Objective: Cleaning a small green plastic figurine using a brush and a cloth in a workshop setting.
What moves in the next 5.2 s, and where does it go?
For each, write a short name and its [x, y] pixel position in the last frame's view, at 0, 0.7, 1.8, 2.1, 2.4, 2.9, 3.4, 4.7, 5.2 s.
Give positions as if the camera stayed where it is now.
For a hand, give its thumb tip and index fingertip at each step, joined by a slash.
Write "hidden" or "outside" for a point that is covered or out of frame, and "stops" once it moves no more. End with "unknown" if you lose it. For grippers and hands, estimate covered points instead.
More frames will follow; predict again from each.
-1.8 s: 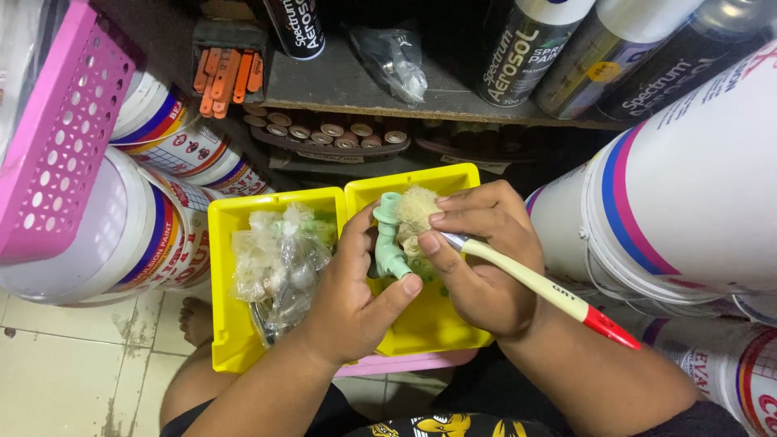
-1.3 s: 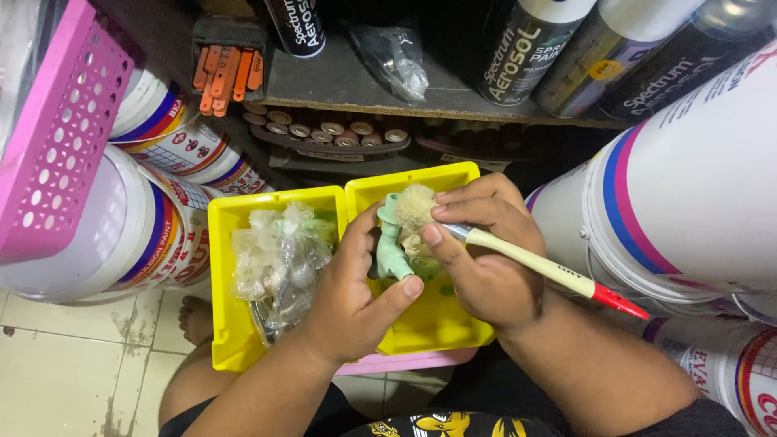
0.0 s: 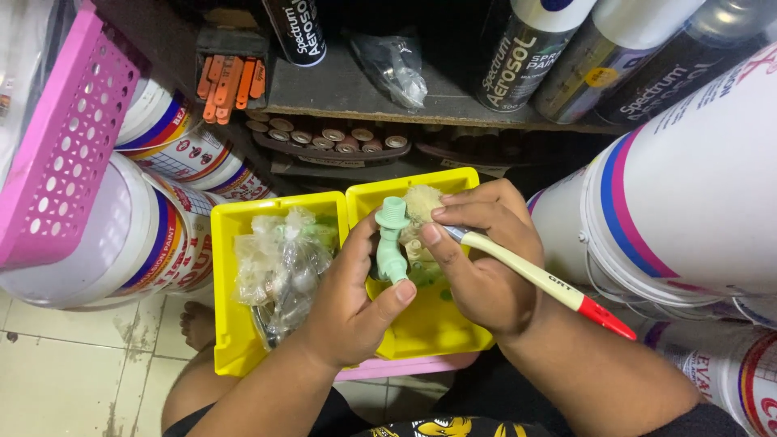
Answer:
small mint-green plastic faucet: [391, 240] [394, 240] [374, 258] [374, 252] [375, 257] [368, 249] [364, 252] [368, 250] [371, 255]
paintbrush with red-tipped cream handle: [515, 263] [513, 280] [512, 278] [507, 271] [503, 271] [499, 266] [506, 287] [497, 278] [502, 269]
left hand: [409, 283]/[393, 207] [418, 279]/[393, 202] [408, 280]/[381, 210] [405, 272]/[376, 205] [403, 269]/[384, 205] [391, 259]/[376, 203] [378, 254]/[371, 199] [386, 248]/[384, 204] [391, 253]/[388, 208]
right hand: [431, 228]/[438, 217] [427, 249]/[437, 233] [423, 251]/[432, 233] [417, 244]/[426, 225] [415, 242]/[424, 224] [415, 239]/[420, 222] [421, 266]/[428, 246] [411, 246]/[415, 231] [414, 236]/[420, 224]

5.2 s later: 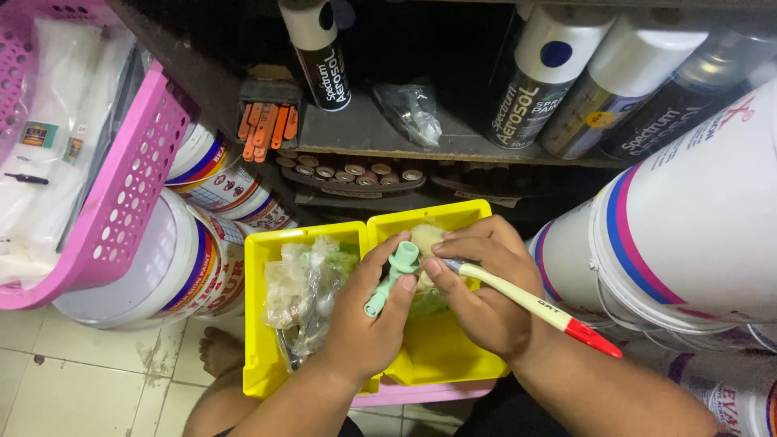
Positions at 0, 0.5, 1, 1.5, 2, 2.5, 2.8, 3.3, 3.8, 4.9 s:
paintbrush with red-tipped cream handle: [512, 293] [501, 307] [502, 295] [499, 291] [505, 321] [511, 309] [505, 295] [509, 310] [504, 307] [506, 302]
right hand: [431, 262]/[436, 251] [423, 271]/[424, 257] [424, 261]/[425, 249] [420, 259]/[424, 246] [425, 284]/[430, 268] [429, 268]/[432, 261] [425, 262]/[428, 251] [426, 272]/[430, 262] [423, 267]/[427, 260] [423, 266]/[427, 257]

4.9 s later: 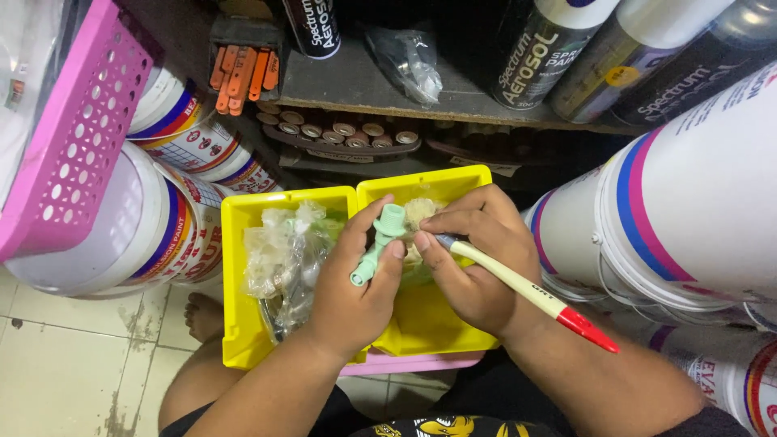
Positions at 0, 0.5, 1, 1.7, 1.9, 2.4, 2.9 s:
paintbrush with red-tipped cream handle: [510, 277] [515, 295] [508, 279] [528, 277] [510, 277] [524, 272] [511, 269]
left hand: [396, 247]/[388, 201] [398, 245]/[393, 200] [394, 243]/[388, 198] [396, 249]/[393, 201] [391, 243]/[385, 198] [396, 249]/[384, 201] [412, 279]/[374, 197]
right hand: [420, 236]/[424, 226] [421, 252]/[429, 242] [415, 237]/[422, 228] [427, 247]/[435, 231] [415, 241]/[423, 228] [428, 237]/[439, 219] [415, 243]/[427, 218]

